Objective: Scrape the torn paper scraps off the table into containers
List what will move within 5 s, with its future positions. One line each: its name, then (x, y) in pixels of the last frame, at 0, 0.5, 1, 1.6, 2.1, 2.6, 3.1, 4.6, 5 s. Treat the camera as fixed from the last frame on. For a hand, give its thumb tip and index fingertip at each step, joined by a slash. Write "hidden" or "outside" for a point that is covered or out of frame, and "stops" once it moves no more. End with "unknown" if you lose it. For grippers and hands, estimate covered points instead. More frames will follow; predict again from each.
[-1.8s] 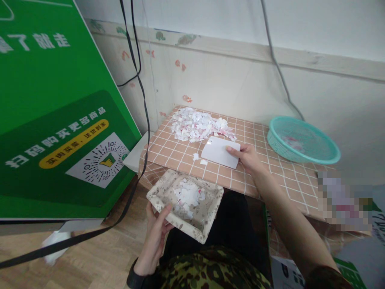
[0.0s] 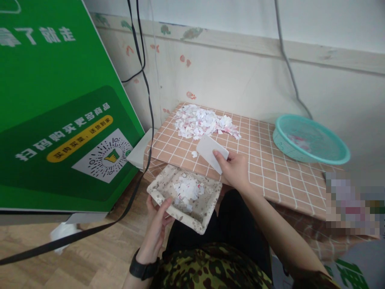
white plastic scraper: (212, 153) (204, 167) (212, 166) (189, 162) (218, 161) (274, 161) (255, 154) (263, 138) (248, 133)
speckled beige rectangular tray: (185, 197) (183, 196) (183, 197) (181, 199) (187, 203) (192, 205) (193, 207) (199, 212) (204, 213)
left hand: (172, 196)/(157, 189) (169, 195)/(155, 189) (170, 195)/(155, 189) (171, 200)/(158, 191) (176, 204)/(162, 194) (182, 207)/(166, 194) (183, 208)/(166, 195) (187, 208)/(170, 198) (189, 205)/(175, 198)
right hand: (216, 152)/(218, 163) (211, 169)/(218, 181) (218, 174)/(215, 178) (197, 177)/(190, 166) (223, 176)/(218, 165) (276, 168)/(271, 176) (260, 161)/(256, 167) (271, 142)/(269, 140) (254, 132)/(251, 133)

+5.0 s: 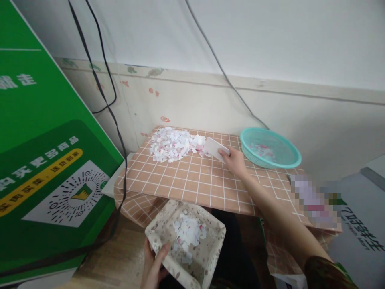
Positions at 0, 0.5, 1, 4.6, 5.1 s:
white plastic scraper: (217, 149) (222, 151) (221, 155) (213, 163) (209, 161)
right hand: (221, 149)/(220, 149) (226, 148)/(225, 151) (226, 150)/(225, 152) (217, 157)/(217, 159) (213, 158)/(212, 160)

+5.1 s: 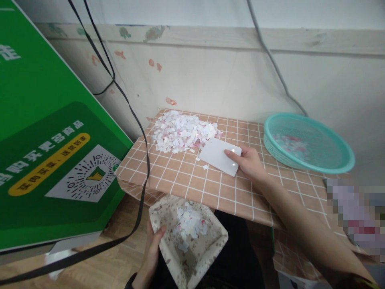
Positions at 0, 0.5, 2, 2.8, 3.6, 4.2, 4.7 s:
white plastic scraper: (220, 156) (229, 172) (234, 157) (236, 155) (232, 153) (222, 155) (222, 156)
speckled beige rectangular tray: (188, 238) (186, 238) (173, 230) (188, 238) (190, 230) (192, 225) (193, 225)
left hand: (161, 224)/(156, 212) (160, 225)/(155, 212) (154, 231)/(143, 222) (169, 234)/(155, 221) (171, 223)/(158, 212) (174, 219)/(162, 208) (174, 219)/(162, 208)
right hand: (225, 153)/(224, 154) (235, 173)/(234, 178) (238, 166)/(237, 162) (242, 152)/(243, 155) (238, 149)/(239, 149) (230, 151)/(230, 151) (226, 153)/(227, 152)

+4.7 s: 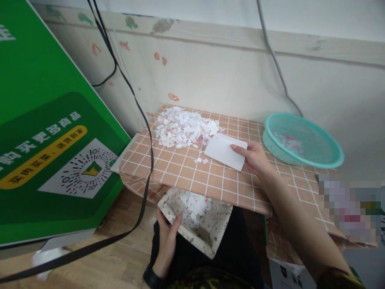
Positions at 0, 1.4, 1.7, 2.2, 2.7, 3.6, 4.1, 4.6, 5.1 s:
white plastic scraper: (226, 151) (221, 165) (225, 161) (209, 161) (203, 163) (198, 163) (196, 164) (195, 167) (194, 169)
speckled beige rectangular tray: (196, 218) (197, 218) (197, 216) (197, 217) (196, 216) (174, 229) (169, 230) stops
left hand: (177, 212)/(164, 202) (180, 217)/(163, 203) (179, 216)/(164, 203) (179, 217)/(164, 202) (178, 216)/(165, 202) (152, 229)/(136, 214) (143, 229)/(128, 213) stops
right hand: (231, 148)/(230, 147) (229, 163)/(229, 160) (232, 159)/(231, 157) (214, 157)/(215, 154) (209, 159)/(210, 154) (203, 161)/(204, 158) (199, 161)/(202, 159) (200, 163)/(202, 160) (196, 165)/(206, 170)

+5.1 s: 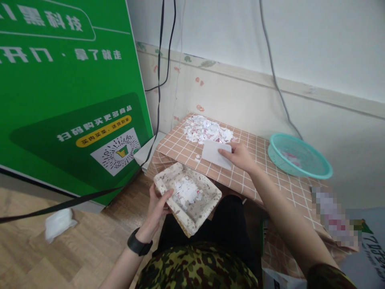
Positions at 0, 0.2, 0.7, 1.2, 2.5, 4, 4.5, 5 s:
white plastic scraper: (217, 154) (212, 153) (214, 154) (210, 156) (206, 165) (233, 162) (234, 165) (229, 176)
speckled beige rectangular tray: (188, 197) (187, 197) (188, 197) (189, 197) (187, 198) (193, 200) (197, 203) (199, 201)
left hand: (172, 189)/(159, 180) (172, 188)/(159, 180) (173, 189)/(159, 180) (173, 188)/(159, 180) (171, 188)/(159, 180) (180, 192)/(166, 183) (183, 194)/(169, 185) (186, 193)/(171, 185)
right hand: (219, 150)/(224, 157) (214, 150)/(219, 157) (218, 152)/(220, 157) (214, 158)/(215, 162) (212, 167)/(212, 173) (238, 161)/(236, 163) (240, 165)/(239, 166) (235, 180)/(230, 176)

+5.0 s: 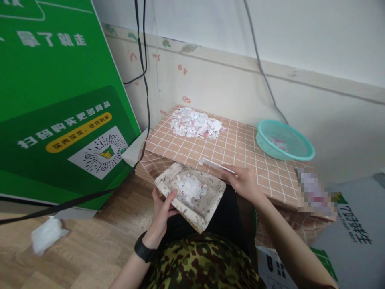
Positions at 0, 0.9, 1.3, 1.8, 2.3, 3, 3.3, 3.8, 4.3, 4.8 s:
white plastic scraper: (218, 167) (183, 166) (193, 160) (189, 156) (222, 142) (216, 139) (217, 140) (218, 139) (234, 141) (213, 147)
right hand: (224, 171)/(219, 167) (197, 176)/(186, 171) (205, 170)/(196, 163) (198, 167)/(191, 160) (227, 142)/(226, 144) (221, 137)/(221, 142) (222, 137)/(223, 142) (222, 136)/(223, 140) (238, 141)/(238, 144) (218, 151)/(215, 149)

